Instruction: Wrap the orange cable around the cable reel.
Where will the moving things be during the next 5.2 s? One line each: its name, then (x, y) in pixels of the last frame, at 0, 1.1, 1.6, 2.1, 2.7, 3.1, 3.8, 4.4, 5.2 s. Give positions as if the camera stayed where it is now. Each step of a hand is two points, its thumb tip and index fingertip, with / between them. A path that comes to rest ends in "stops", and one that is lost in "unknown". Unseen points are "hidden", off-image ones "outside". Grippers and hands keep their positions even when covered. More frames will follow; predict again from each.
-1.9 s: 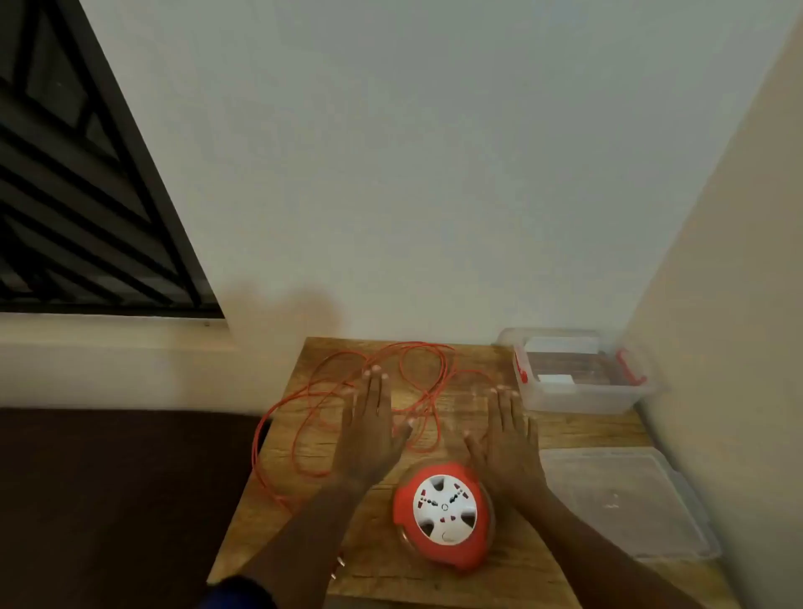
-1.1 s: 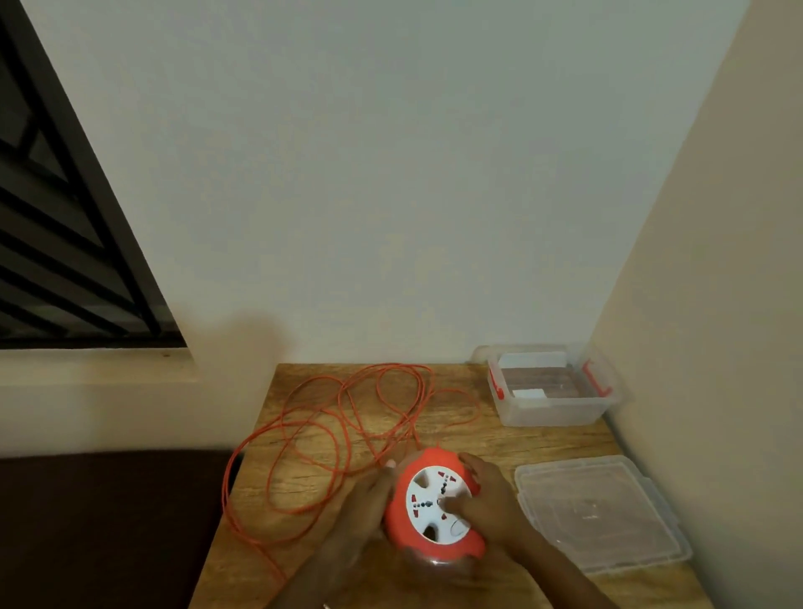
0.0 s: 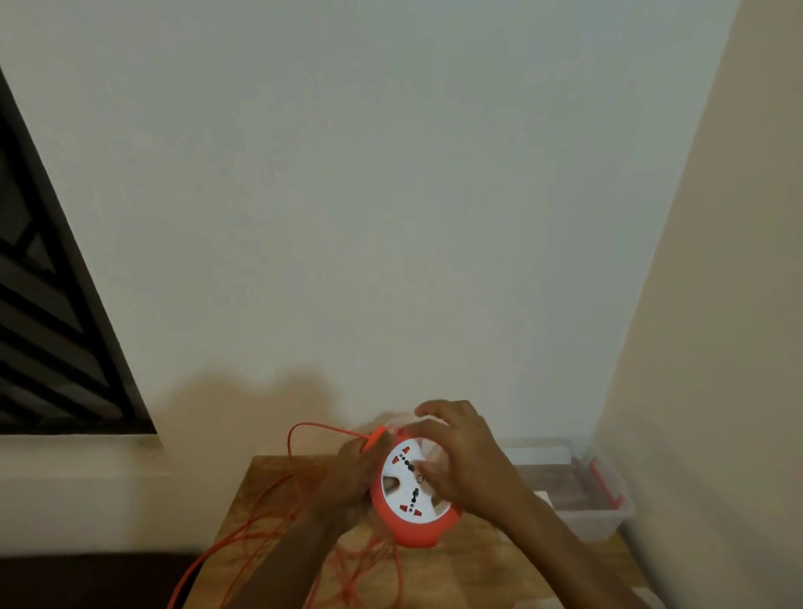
orange and white cable reel: (414, 485) (394, 426) (397, 442) (397, 461) (401, 464) (409, 458) (416, 457) (412, 461) (416, 449)
orange cable: (295, 502) (325, 516) (319, 536) (317, 546) (318, 557) (321, 556) (261, 523) stops
left hand: (400, 427)/(408, 446) (381, 383)/(391, 395) (383, 393)/(394, 410) (388, 410)/(399, 427) (386, 413)/(397, 433) (398, 409)/(409, 426) (406, 408)/(415, 426) (399, 412)/(410, 427) (396, 402)/(401, 422)
right hand: (419, 469)/(407, 429) (383, 426)/(418, 415) (424, 482)/(385, 449) (394, 487)/(397, 436) (414, 499)/(394, 459) (420, 486)/(406, 434) (425, 480)/(412, 447) (422, 496)/(398, 484) (406, 461)/(430, 427)

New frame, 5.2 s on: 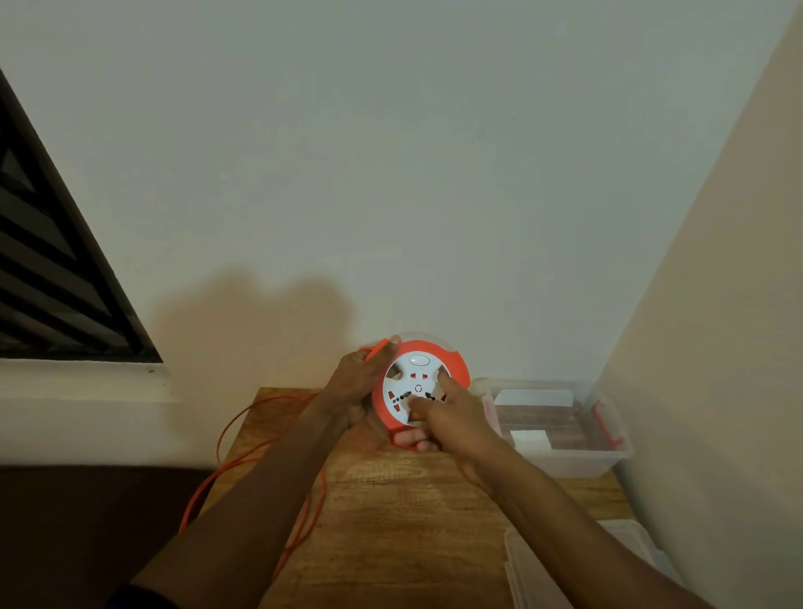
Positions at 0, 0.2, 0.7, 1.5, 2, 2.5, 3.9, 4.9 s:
orange and white cable reel: (419, 388) (419, 388) (418, 392) (420, 370) (418, 370) (425, 372) (421, 379) (428, 369)
orange cable: (255, 452) (321, 477) (320, 480) (280, 441) (320, 471) (325, 472) (322, 468) (268, 442)
left hand: (400, 341)/(405, 362) (399, 338)/(408, 358) (411, 341)/(415, 362) (399, 330)/(405, 345) (392, 324)/(405, 340) (408, 323)/(415, 341) (410, 330)/(414, 343) (406, 327)/(412, 336)
right hand: (408, 399)/(434, 367) (426, 401)/(424, 374) (440, 426)/(415, 375) (409, 365)/(432, 341) (424, 397)/(412, 375) (419, 403)/(399, 351) (414, 418)/(411, 361) (431, 360)/(443, 351)

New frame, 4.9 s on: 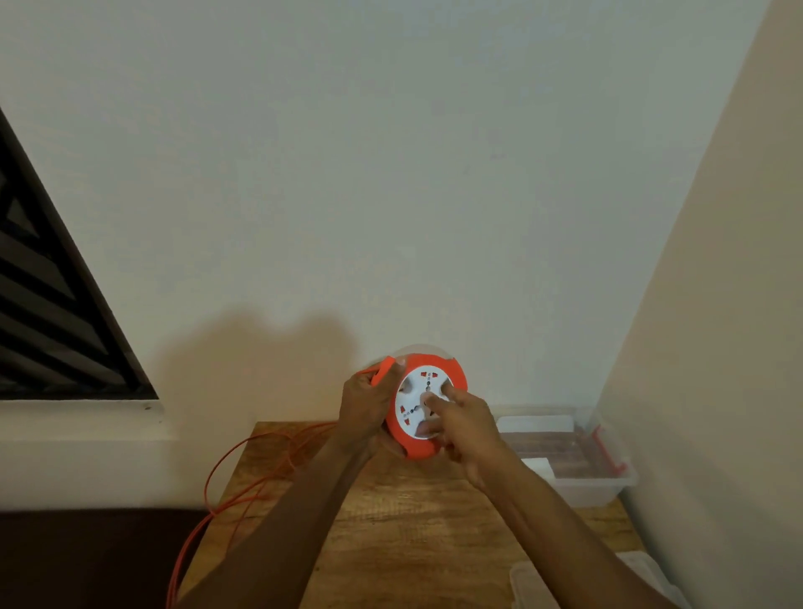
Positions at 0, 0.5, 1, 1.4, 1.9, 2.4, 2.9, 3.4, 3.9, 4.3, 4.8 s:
orange cable: (263, 483) (264, 487) (261, 486) (253, 491) (253, 491) (258, 490) (269, 478) (284, 472) (257, 488) stops
left hand: (401, 361)/(407, 369) (404, 360)/(418, 375) (413, 363)/(423, 374) (407, 354)/(412, 361) (405, 351)/(415, 363) (407, 359)/(417, 370) (403, 348)/(413, 355) (389, 354)/(399, 368) (385, 357)/(400, 368) (391, 361)/(404, 369) (382, 354)/(394, 367)
right hand: (427, 394)/(439, 383) (436, 439)/(418, 418) (429, 446)/(406, 405) (433, 443)/(419, 387) (421, 406)/(433, 374) (428, 436)/(402, 390) (422, 432)/(422, 375) (409, 399)/(432, 369) (423, 439)/(392, 410) (407, 443)/(387, 382) (405, 400)/(419, 362)

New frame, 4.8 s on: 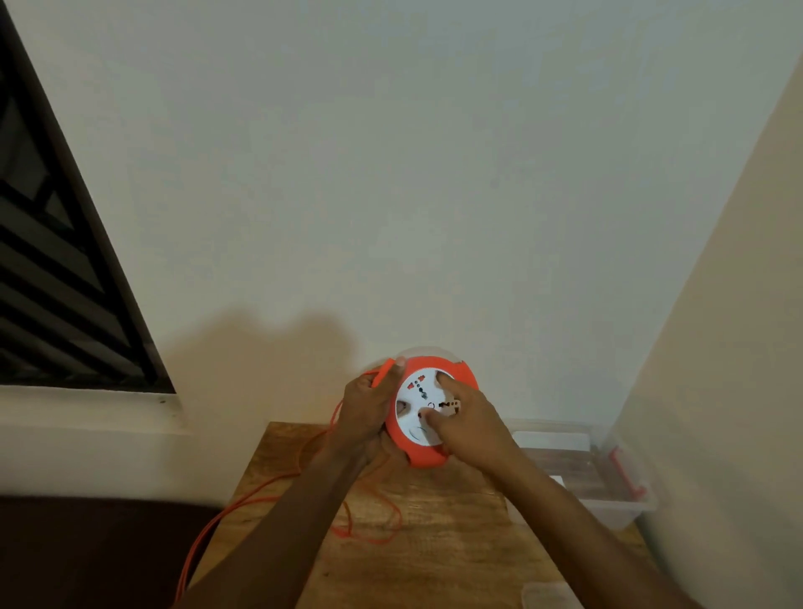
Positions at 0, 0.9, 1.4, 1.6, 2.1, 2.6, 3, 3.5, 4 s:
orange and white cable reel: (429, 406) (431, 413) (435, 404) (434, 401) (437, 383) (431, 396) (433, 407) (435, 405) (437, 399)
orange cable: (270, 492) (283, 476) (277, 479) (282, 476) (305, 399) (304, 431) (306, 431) (306, 428) (302, 434)
left hand: (402, 360)/(413, 374) (408, 364)/(420, 376) (410, 355)/(418, 363) (409, 352)/(417, 359) (410, 339)/(416, 351) (402, 351)/(413, 359) (416, 353)/(423, 372) (416, 354)/(422, 365) (410, 348)/(417, 362)
right hand: (424, 408)/(438, 370) (449, 449)/(415, 432) (435, 433)/(408, 378) (425, 426)/(415, 368) (430, 397)/(447, 375) (442, 437)/(426, 421) (444, 443)/(413, 421) (430, 435)/(410, 381) (436, 398)/(452, 376)

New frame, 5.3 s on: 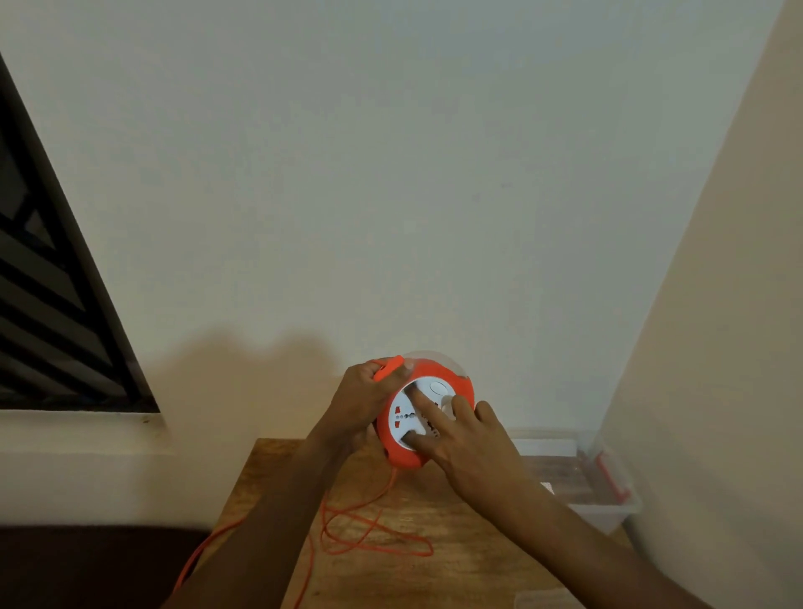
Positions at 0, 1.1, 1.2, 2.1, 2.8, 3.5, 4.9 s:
orange and white cable reel: (424, 411) (439, 409) (441, 409) (445, 387) (428, 404) (420, 407) (428, 407)
orange cable: (333, 521) (350, 518) (352, 516) (355, 513) (345, 506) (280, 501) (259, 505)
left hand: (406, 360)/(407, 365) (413, 354)/(421, 366) (416, 355)/(422, 369) (412, 337)/(424, 349) (405, 354)/(415, 368) (394, 368)/(401, 383) (400, 355)/(411, 364)
right hand: (434, 465)/(408, 429) (420, 424)/(422, 369) (419, 423)/(428, 368) (453, 430)/(431, 402) (429, 437)/(400, 390) (433, 424)/(429, 382) (422, 430)/(406, 378)

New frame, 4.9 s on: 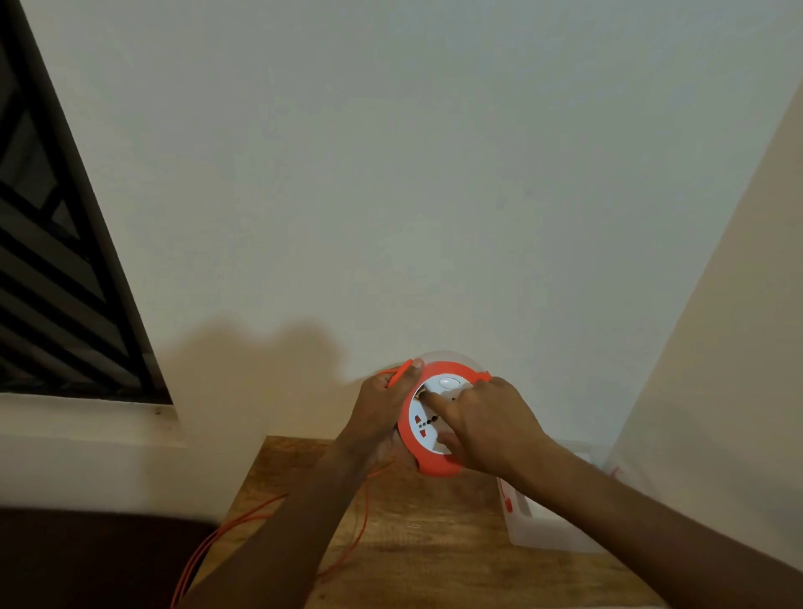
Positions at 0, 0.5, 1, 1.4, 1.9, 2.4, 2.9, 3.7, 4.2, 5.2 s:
orange and white cable reel: (442, 414) (436, 411) (439, 413) (443, 418) (452, 429) (456, 434) (468, 416) (461, 420) (462, 419) (482, 492)
orange cable: (270, 505) (286, 502) (279, 492) (291, 491) (300, 491) (280, 498) (378, 378) (383, 371) (390, 371) (227, 318)
left hand: (415, 360)/(427, 369) (402, 371)/(416, 382) (407, 367)/(419, 371) (417, 371)/(428, 377) (428, 375)/(440, 387) (437, 379)/(449, 396) (433, 364)/(446, 376) (440, 364)/(449, 375) (432, 367)/(442, 382) (466, 425)/(468, 431)
right hand: (435, 437)/(421, 384) (434, 419)/(442, 386) (453, 453)/(428, 429) (449, 453)/(421, 429) (455, 457)/(428, 438) (438, 434)/(460, 420) (457, 398)/(489, 416) (453, 451)/(443, 402) (463, 373)/(481, 379) (452, 323)/(450, 304)

